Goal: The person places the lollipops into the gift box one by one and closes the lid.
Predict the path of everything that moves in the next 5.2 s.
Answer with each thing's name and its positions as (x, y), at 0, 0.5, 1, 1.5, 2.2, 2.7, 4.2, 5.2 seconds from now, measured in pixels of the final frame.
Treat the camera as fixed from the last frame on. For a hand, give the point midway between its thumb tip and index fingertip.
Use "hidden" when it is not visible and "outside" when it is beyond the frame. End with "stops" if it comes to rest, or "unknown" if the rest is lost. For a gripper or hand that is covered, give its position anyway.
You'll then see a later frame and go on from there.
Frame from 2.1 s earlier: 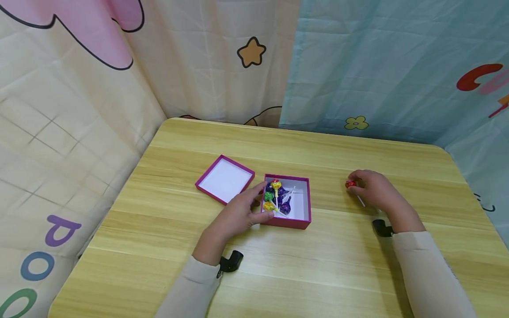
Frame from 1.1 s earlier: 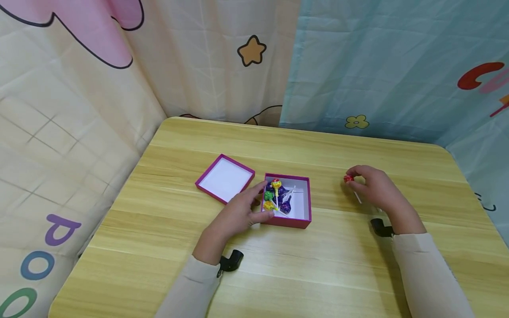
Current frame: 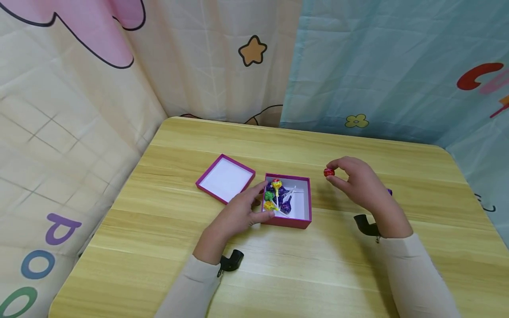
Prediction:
red lollipop: (329, 173) (307, 175) (292, 180) (287, 183) hidden hidden (291, 191) (291, 191)
right hand: (327, 177) (304, 177) (287, 185) (283, 186) (284, 186) (288, 186) (371, 184) (366, 189)

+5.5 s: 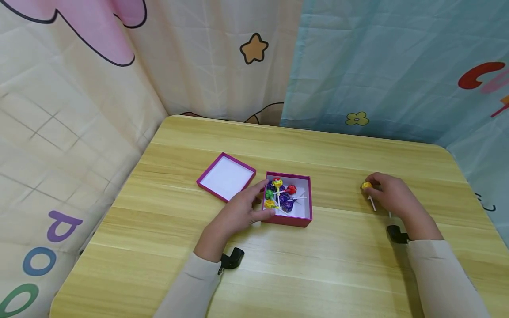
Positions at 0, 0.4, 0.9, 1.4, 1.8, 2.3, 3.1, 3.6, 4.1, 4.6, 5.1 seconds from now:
yellow lollipop: (367, 188) (360, 184) (343, 178) (330, 177) (311, 179) (292, 180) (286, 185) stops
right hand: (364, 187) (358, 184) (341, 181) (326, 179) (309, 182) (289, 182) (280, 188) (294, 183) (339, 174) (378, 179) (385, 187)

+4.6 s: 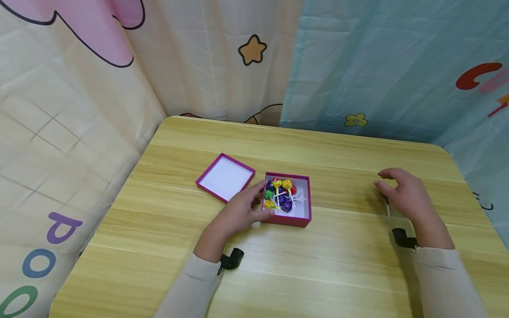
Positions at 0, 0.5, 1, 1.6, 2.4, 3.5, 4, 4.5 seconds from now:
purple lollipop: (385, 195) (385, 195) (385, 193) (380, 189) (335, 176) (285, 181) (282, 187) (282, 190)
right hand: (377, 179) (384, 187) (384, 192) (376, 187) (332, 178) (281, 183) (277, 189) (278, 191)

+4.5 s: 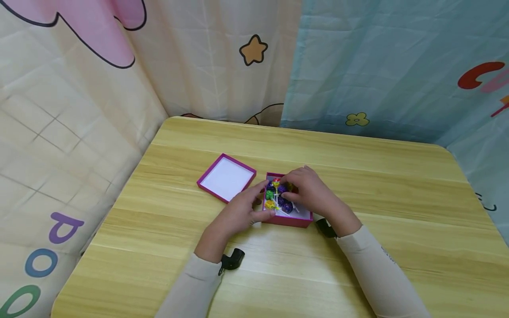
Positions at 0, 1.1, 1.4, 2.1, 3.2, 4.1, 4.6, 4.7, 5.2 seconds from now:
magenta gift box lid: (227, 178) (227, 178) (228, 180) (227, 180) (227, 179) (221, 170) (230, 156) (238, 155) (280, 152)
left hand: (271, 196) (215, 165) (207, 162) (208, 164) (211, 170) (201, 163) (206, 153) (213, 153) (249, 151)
right hand: (279, 192) (357, 188) (362, 188) (336, 200) (225, 193) (233, 176) (255, 159) (263, 158) (309, 154)

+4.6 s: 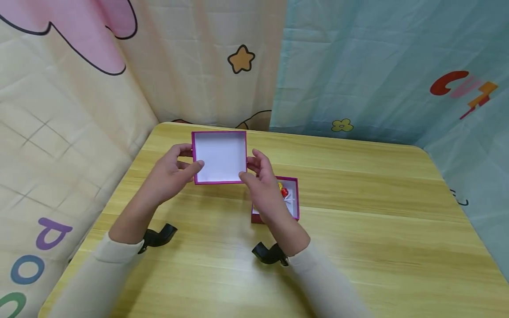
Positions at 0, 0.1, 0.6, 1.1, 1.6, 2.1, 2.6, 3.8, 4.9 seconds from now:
magenta gift box lid: (220, 157) (227, 156) (267, 153) (281, 163) (283, 182) (279, 191) (276, 195) stops
left hand: (197, 155) (203, 155) (238, 152) (252, 161) (261, 189) (257, 206) (256, 209) (255, 211) (260, 198)
right hand: (244, 160) (251, 158) (294, 154) (307, 169) (302, 187) (294, 209) (293, 214) (291, 212) (285, 204)

